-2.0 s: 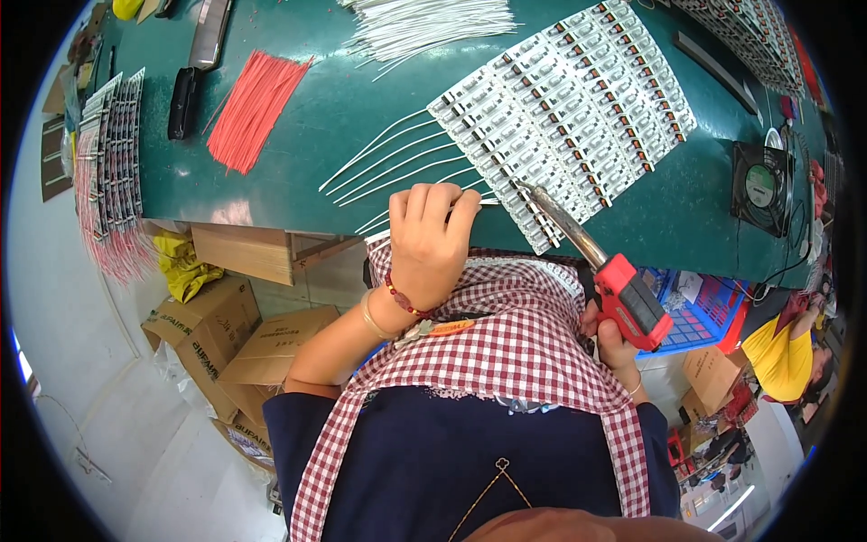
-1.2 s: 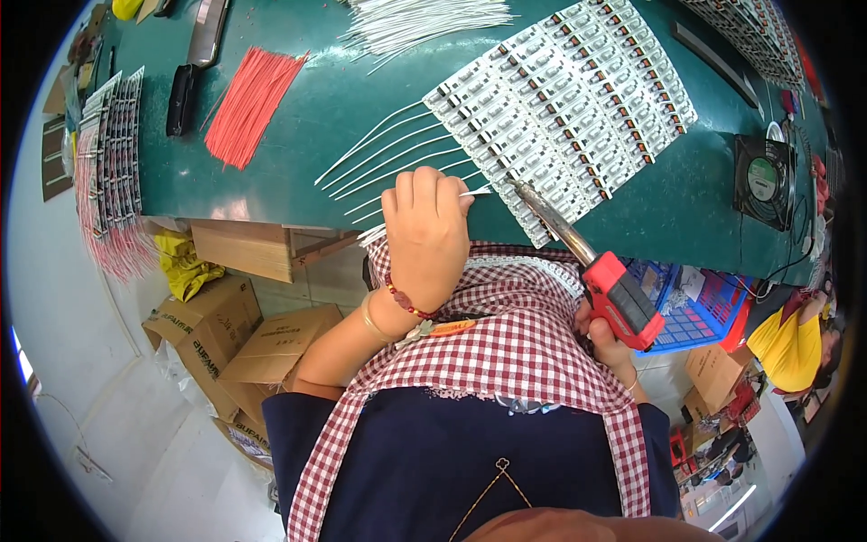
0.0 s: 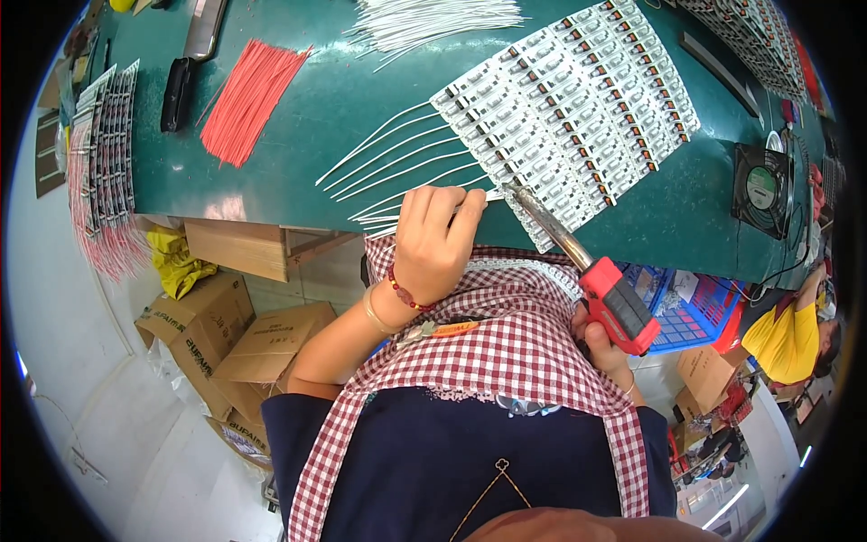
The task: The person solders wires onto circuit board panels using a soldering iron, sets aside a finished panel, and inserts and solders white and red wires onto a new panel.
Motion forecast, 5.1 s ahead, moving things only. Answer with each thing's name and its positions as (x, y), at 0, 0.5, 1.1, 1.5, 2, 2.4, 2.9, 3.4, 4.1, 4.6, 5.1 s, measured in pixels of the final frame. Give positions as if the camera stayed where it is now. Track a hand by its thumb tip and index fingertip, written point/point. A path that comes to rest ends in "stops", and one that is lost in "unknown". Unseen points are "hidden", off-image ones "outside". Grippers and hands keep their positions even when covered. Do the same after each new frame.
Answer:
red soldering gun: (603, 283) (607, 284) (599, 281) (605, 283) (608, 281) (616, 289) (602, 285) (610, 292) (607, 298) (612, 300) (614, 296)
small bunch of white wires: (431, 210) (432, 211) (432, 213) (432, 213) (433, 212) (443, 225) (445, 224) (444, 224) (449, 234) stops
left hand: (469, 207)/(480, 192) (470, 205)/(481, 193) (469, 205)/(481, 193) (470, 205)/(481, 193) (472, 205)/(482, 191) (471, 222)/(490, 202) (476, 218)/(492, 200) (476, 219)/(491, 199) (478, 233)/(499, 212) (477, 232)/(499, 213) (483, 223)/(495, 213)
right hand: (582, 329)/(577, 309) (579, 324)/(577, 317) (572, 325)/(574, 314) (579, 324)/(577, 316) (585, 327)/(579, 306) (593, 329)/(586, 317) (579, 328)/(577, 320) (585, 328)/(584, 325) stops

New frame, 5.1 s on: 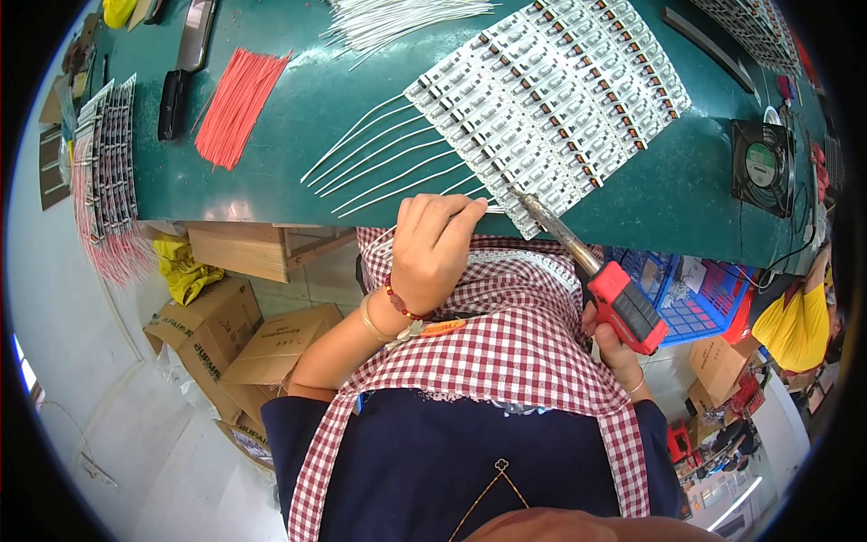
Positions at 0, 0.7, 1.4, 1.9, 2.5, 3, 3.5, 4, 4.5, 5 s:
red soldering gun: (612, 286) (606, 295) (611, 298) (610, 304) (609, 303) (606, 299) (611, 300) (615, 301) (607, 303) (602, 304)
small bunch of white wires: (436, 225) (445, 234) (444, 233) (453, 239) (449, 237) (452, 236) (451, 236) (450, 237) (457, 243) (455, 244)
left hand: (469, 214)/(478, 202) (473, 228)/(492, 214) (471, 227)/(492, 213) (480, 233)/(500, 221) (474, 232)/(492, 221) (477, 228)/(495, 221) (479, 226)/(495, 218) (479, 230)/(494, 222) stops

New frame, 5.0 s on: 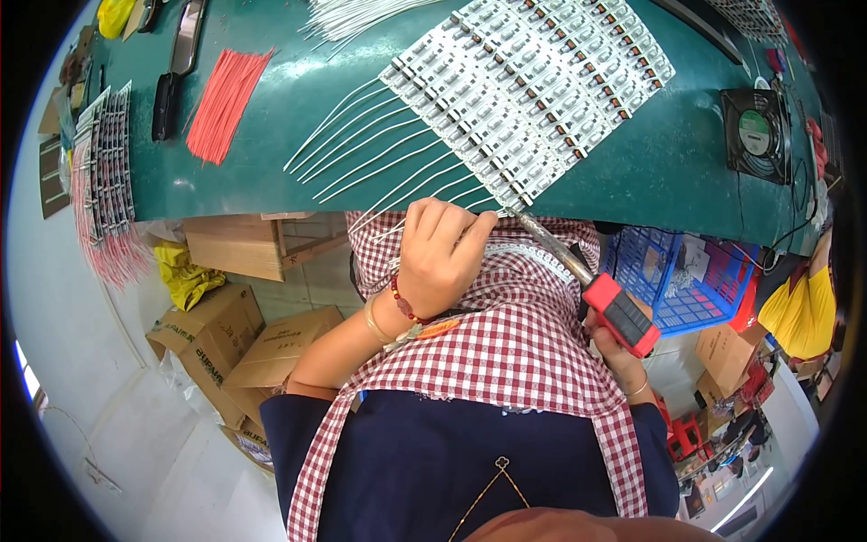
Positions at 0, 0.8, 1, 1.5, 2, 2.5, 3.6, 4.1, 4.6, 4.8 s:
red soldering gun: (604, 295) (631, 281) (660, 248) (707, 180) (670, 115) (654, 142) (675, 146) (681, 149) (705, 150) (708, 146)
small bunch of white wires: (447, 236) (412, 248) (256, 233) (360, 7) hidden hidden hidden hidden hidden hidden
small bunch of red wires: hidden hidden hidden hidden hidden (235, 98) (228, 88) (315, 57) (285, 78) (285, 85)
left hand: (474, 225)/(492, 214) (436, 236)/(444, 227) (283, 226)/(280, 221) (412, 5)/outside (267, 85)/(252, 83) (252, 72)/(244, 76) (242, 58)/(245, 64) (333, 47)/(337, 31) (286, 46)/(292, 41) (291, 50)/(297, 48)
right hand: (593, 326)/(592, 319) (602, 326)/(598, 301) (648, 297)/(627, 250) (709, 230)/(666, 189) (675, 149)/(632, 128) (659, 178)/(618, 158) (679, 179)/(644, 159) (688, 184)/(648, 163) (712, 187)/(671, 163) (712, 186)/(673, 161)

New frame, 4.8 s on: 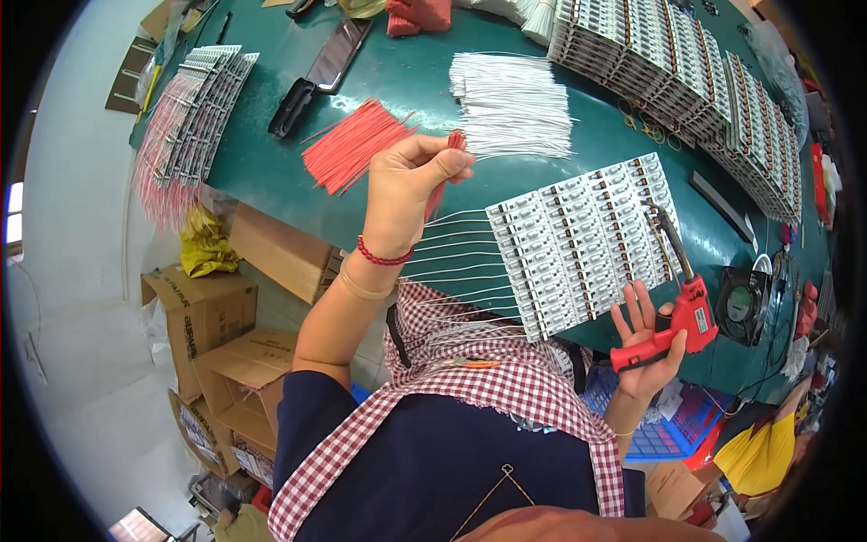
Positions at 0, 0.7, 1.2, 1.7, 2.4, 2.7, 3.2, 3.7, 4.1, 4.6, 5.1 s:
red soldering gun: (691, 304) (616, 247) (604, 246) (602, 245) (594, 244) (594, 248) (607, 245) (657, 267) (598, 306) (581, 303) (582, 305)
small bunch of red wires: (443, 173) (539, 284) (534, 282) (533, 278) (531, 277) (512, 283) (499, 272) (440, 221) (438, 238) stops
left hand: (460, 152)/(460, 150) (560, 293)/(558, 287) (550, 285)/(553, 280) (548, 283)/(553, 278) (543, 280)/(549, 271) (540, 291)/(549, 280) (538, 285)/(548, 274) (470, 213)/(478, 204) (461, 232)/(474, 218) (466, 236)/(483, 220) (471, 238)/(486, 221)
right hand: (686, 331)/(663, 310) (570, 290)/(591, 270) (561, 293)/(587, 263) (560, 295)/(586, 259) (556, 303)/(585, 259) (555, 298)/(579, 264) (559, 288)/(565, 280) (613, 302)/(628, 273) (572, 344)/(577, 332) (553, 341)/(562, 330) (553, 340)/(562, 332)

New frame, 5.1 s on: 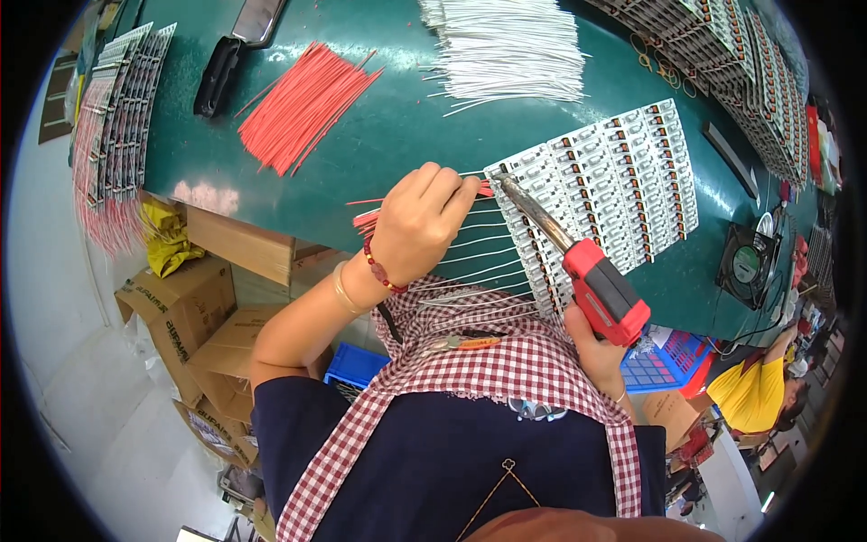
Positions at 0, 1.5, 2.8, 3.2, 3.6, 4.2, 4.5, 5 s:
red soldering gun: (589, 268) (593, 279) (597, 284) (600, 291) (592, 293) (602, 299) (598, 305) (600, 306)
small bunch of red wires: (423, 206) (431, 216) (430, 219) (433, 225) (435, 225) (434, 224) (441, 236) (440, 235)
left hand: (455, 200)/(473, 179) (467, 216)/(482, 192) (465, 218)/(482, 192) (470, 228)/(486, 203) (469, 228)/(487, 203) (473, 229)/(489, 202) (476, 240)/(495, 215) (476, 239)/(495, 213)
right hand: (560, 309)/(569, 299) (563, 325)/(568, 309) (565, 327)/(570, 312) (572, 328)/(575, 319) (563, 333)/(567, 318) (569, 336)/(576, 317) (570, 340)/(575, 330) (568, 342)/(570, 331)

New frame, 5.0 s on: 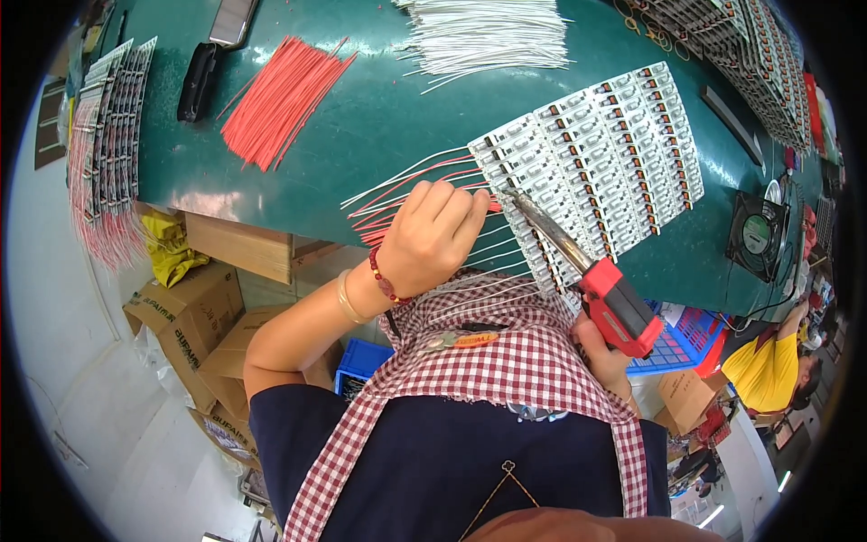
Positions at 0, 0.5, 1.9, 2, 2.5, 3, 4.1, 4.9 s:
red soldering gun: (606, 286) (613, 292) (605, 295) (606, 296) (608, 303) (604, 301) (611, 308) (605, 312)
small bunch of red wires: (428, 220) (433, 229) (440, 236) (438, 236) (444, 241) (445, 240) (442, 239) (450, 249)
left hand: (466, 221)/(483, 192) (471, 228)/(490, 200) (478, 232)/(493, 204) (477, 231)/(492, 203) (476, 241)/(494, 215) (480, 239)/(498, 215) (482, 237)/(495, 214) (495, 246)/(498, 231)
right hand: (573, 326)/(575, 314) (581, 330)/(582, 319) (575, 331)/(580, 316) (576, 331)/(581, 316) (579, 338)/(582, 332) (576, 336)/(580, 329) (577, 345)/(582, 335) (578, 346)/(581, 337)

